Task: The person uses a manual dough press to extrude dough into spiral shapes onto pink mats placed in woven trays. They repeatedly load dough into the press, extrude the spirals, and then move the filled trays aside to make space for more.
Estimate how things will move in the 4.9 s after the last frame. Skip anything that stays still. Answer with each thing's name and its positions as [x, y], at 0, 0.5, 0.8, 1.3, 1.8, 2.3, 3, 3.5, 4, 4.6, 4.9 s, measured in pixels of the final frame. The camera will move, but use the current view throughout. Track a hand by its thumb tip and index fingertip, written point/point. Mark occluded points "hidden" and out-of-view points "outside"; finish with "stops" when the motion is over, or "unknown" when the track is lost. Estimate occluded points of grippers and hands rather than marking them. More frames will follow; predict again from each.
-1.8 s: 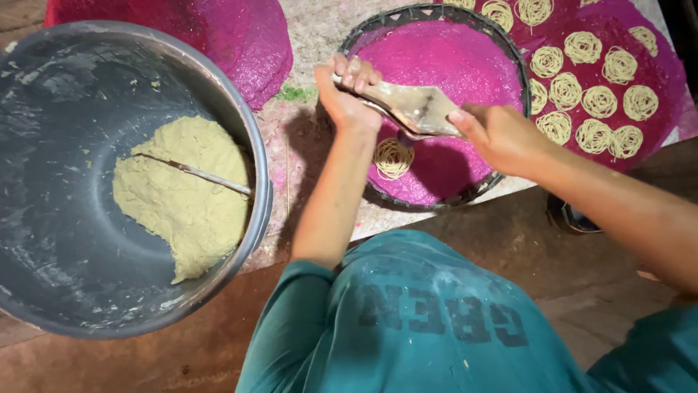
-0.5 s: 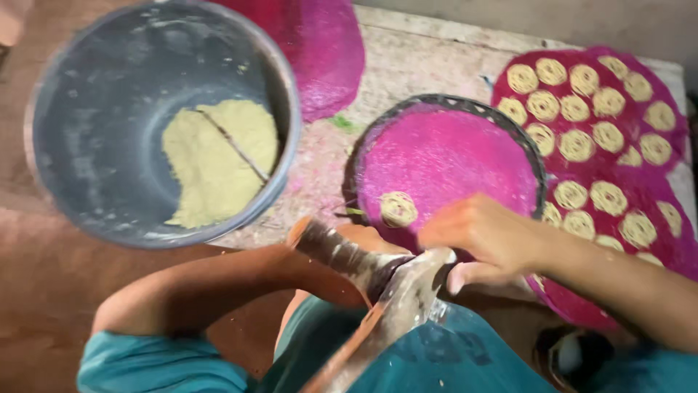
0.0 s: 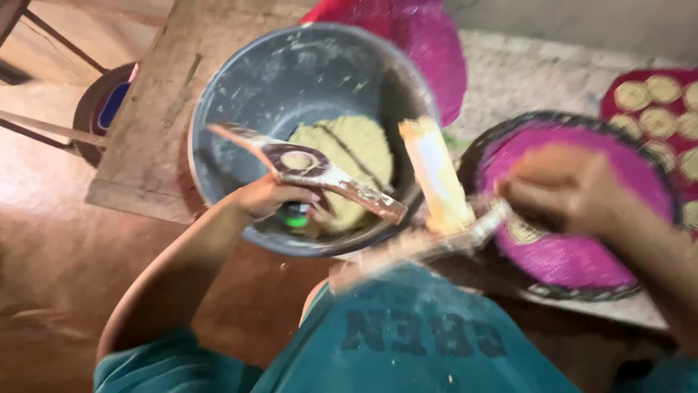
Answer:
wooden dough press: [365, 202] [274, 128] [272, 128] [242, 89] [250, 90] [252, 88] [271, 125] [285, 89] [284, 53] [295, 80] [314, 108]
wooden dough stick: [351, 156] [351, 156] [353, 151] [356, 143] [293, 172] [316, 209] [377, 153] [365, 120] [356, 118] [384, 125] [346, 86]
left hand: [316, 203]/[329, 200] [269, 154]/[280, 140] [257, 160]/[282, 157] [257, 109]/[247, 82] [268, 111]/[255, 81] [268, 102]/[249, 72] [286, 154]/[282, 92] [288, 120]/[292, 101] [290, 79]/[266, 20] [293, 97]/[291, 38] [314, 128]/[313, 89]
right hand: [493, 193]/[502, 204] [316, 80]/[315, 77] [321, 42]/[317, 58] [349, 157]/[353, 148] [278, 184]/[281, 175] [302, 216]/[304, 212] [359, 157]/[365, 167] [333, 123]/[337, 114] [349, 133]/[345, 129] [357, 121]/[367, 124] [322, 91]/[336, 94]

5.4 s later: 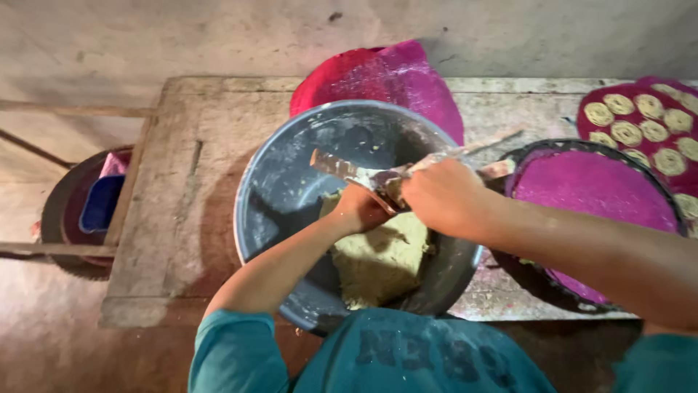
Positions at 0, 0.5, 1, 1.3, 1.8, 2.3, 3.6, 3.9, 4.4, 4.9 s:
wooden dough press: [387, 178] [384, 173] [336, 123] [412, 146] [598, 218] [629, 227] [611, 217] [606, 205] [589, 190] [600, 185]
wooden dough stick: [447, 180] [479, 165] [454, 201] [419, 208] [364, 220] stops
left hand: [400, 190]/[412, 175] [374, 164]/[389, 161] [347, 145]/[337, 131] [388, 188]/[401, 183] [535, 246]/[532, 231] [605, 250]/[614, 229] [544, 148]/[584, 131] [536, 140]/[555, 146] [517, 135]/[540, 143] [521, 126]/[545, 136]
right hand: [419, 194]/[421, 195] [451, 186]/[455, 177] [439, 210]/[440, 203] [494, 153]/[474, 120] outside [697, 243]/outside [660, 240]/[617, 263] [653, 226]/[633, 265] [631, 220]/[622, 241] [647, 211]/[640, 236]

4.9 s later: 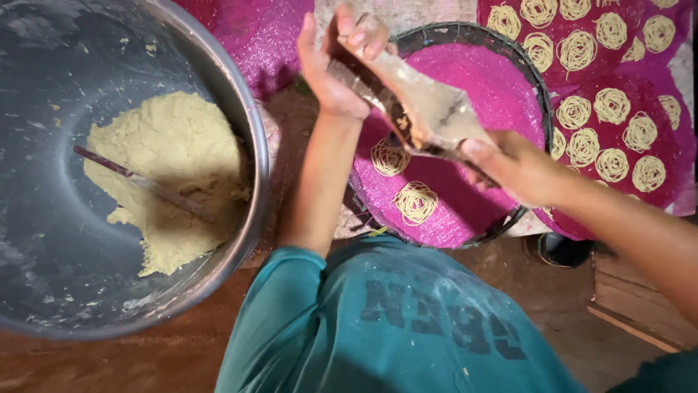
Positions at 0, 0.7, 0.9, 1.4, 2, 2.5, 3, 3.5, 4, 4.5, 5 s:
wooden dough press: [420, 112] [429, 102] [431, 103] [446, 101] [425, 67] [434, 58] [431, 55] [433, 45] [451, 9] [337, 274] [71, 260]
left hand: [308, 22]/[343, 39] [364, 61]/[397, 91] [384, 116]/[400, 112] [358, 50]/[396, 46] outside/[360, 15] outside/[370, 3] outside/[367, 0] [371, 37]/[399, 51] [394, 75]/[376, 28] [271, 186]/[267, 150] [14, 264]/[60, 248]
right hand: [472, 144]/[469, 170] [482, 138]/[471, 151] [474, 137]/[466, 148] [491, 121]/[478, 162] [466, 77]/[471, 120] [478, 66]/[484, 104] [476, 64]/[479, 97] [475, 65]/[478, 98] [482, 71]/[475, 66] [412, 304]/[422, 256] [187, 230]/[185, 229]

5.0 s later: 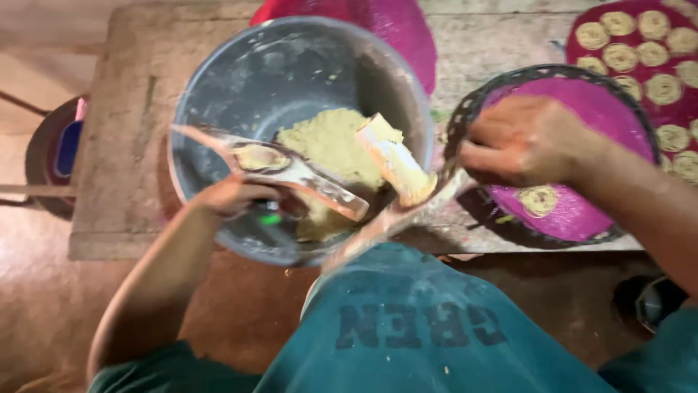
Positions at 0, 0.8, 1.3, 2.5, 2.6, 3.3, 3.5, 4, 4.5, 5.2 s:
wooden dough press: [338, 186] [226, 86] [233, 89] [312, 132] [306, 125] [328, 129] [306, 113] [296, 89] [370, 88] [587, 212]
wooden dough stick: [337, 156] [330, 153] [345, 201] [365, 124] [392, 111] [385, 143] [398, 140] [341, 152] [359, 177] [359, 177]
left hand: [277, 194]/[295, 193] [248, 95]/[222, 71] [252, 94]/[232, 74] [322, 163]/[323, 132] [317, 155]/[317, 124] [338, 145]/[339, 106] [320, 137]/[313, 92] [300, 116]/[293, 71] [342, 144]/[349, 145] [549, 239]/[566, 225]
right hand: [458, 154]/[463, 151] [333, 163]/[329, 152] [339, 211]/[332, 202] [351, 143]/[343, 133] [383, 133]/[369, 124] [361, 151]/[361, 137] [373, 150]/[369, 139] [339, 157]/[339, 140] [451, 112]/[443, 57] [665, 250]/[693, 203]

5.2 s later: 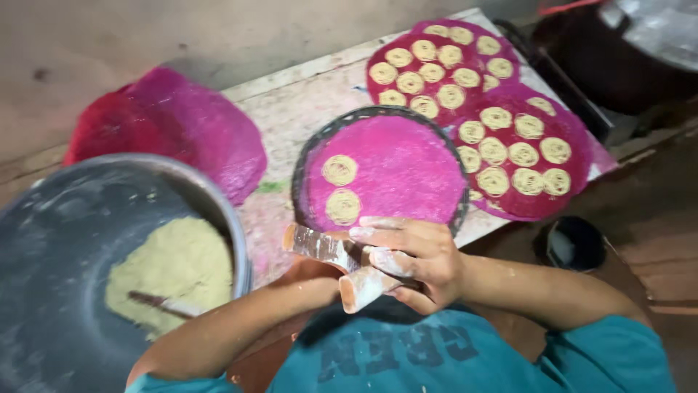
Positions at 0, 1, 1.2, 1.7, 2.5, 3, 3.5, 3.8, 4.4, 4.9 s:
wooden dough press: [354, 267] [461, 188] [447, 181] [436, 175] [354, 177] [333, 168] [334, 158] [351, 158] [374, 132] [444, 135]
woven tray lined with pink mat: [382, 186] [358, 197] [359, 190] [368, 193] [384, 193] stops
small dough spiral: hidden hidden hidden hidden hidden [330, 189] [330, 189] [330, 189] [330, 189] [352, 181]
left hand: [362, 291]/[375, 269] [290, 159]/[292, 149] [290, 187]/[289, 176] [325, 256]/[298, 241] [281, 152]/[290, 136] [262, 141]/[273, 137] [258, 135]/[273, 130] [280, 137]/[292, 133] [341, 188]/[338, 166] [349, 196]/[354, 185]
right hand: [385, 292]/[370, 254] [472, 248]/[453, 213] [463, 240]/[435, 208] [459, 235]/[444, 207] [399, 184]/[407, 217] [376, 181]/[389, 201] [375, 172]/[390, 189] [388, 168]/[406, 188] [405, 157]/[404, 167] [462, 171]/[431, 177]

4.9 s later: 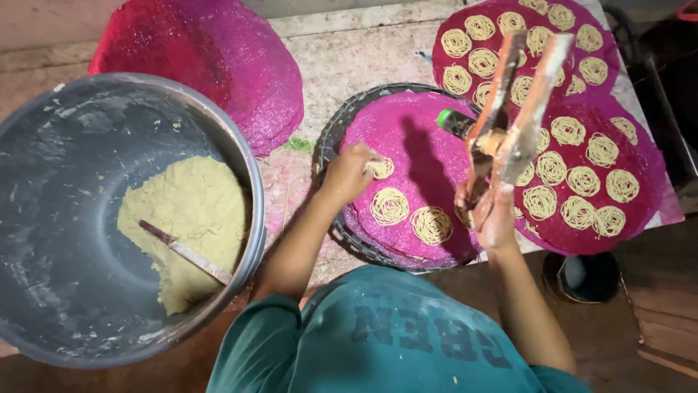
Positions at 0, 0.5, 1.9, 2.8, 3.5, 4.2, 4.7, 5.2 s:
wooden dough press: [504, 136] [560, 156] [372, 143] [383, 131] [384, 131] [369, 101] [377, 95] [395, 91]
small dough spiral: [378, 167] [181, 180] hidden hidden hidden hidden hidden hidden
left hand: [370, 171]/[379, 160] [204, 181]/[187, 159] [291, 100]/[305, 110] [321, 106]/[355, 121] [316, 84]/[328, 78] [303, 48]/[312, 66] [308, 36]/[316, 55] [322, 40]/[339, 48]
right hand: [511, 188]/[470, 179] [559, 210]/[515, 192] [411, 153]/[426, 181] [417, 145]/[422, 157] [428, 132]/[424, 163] [399, 104]/[410, 124] [405, 99]/[414, 107] [425, 97]/[438, 124]

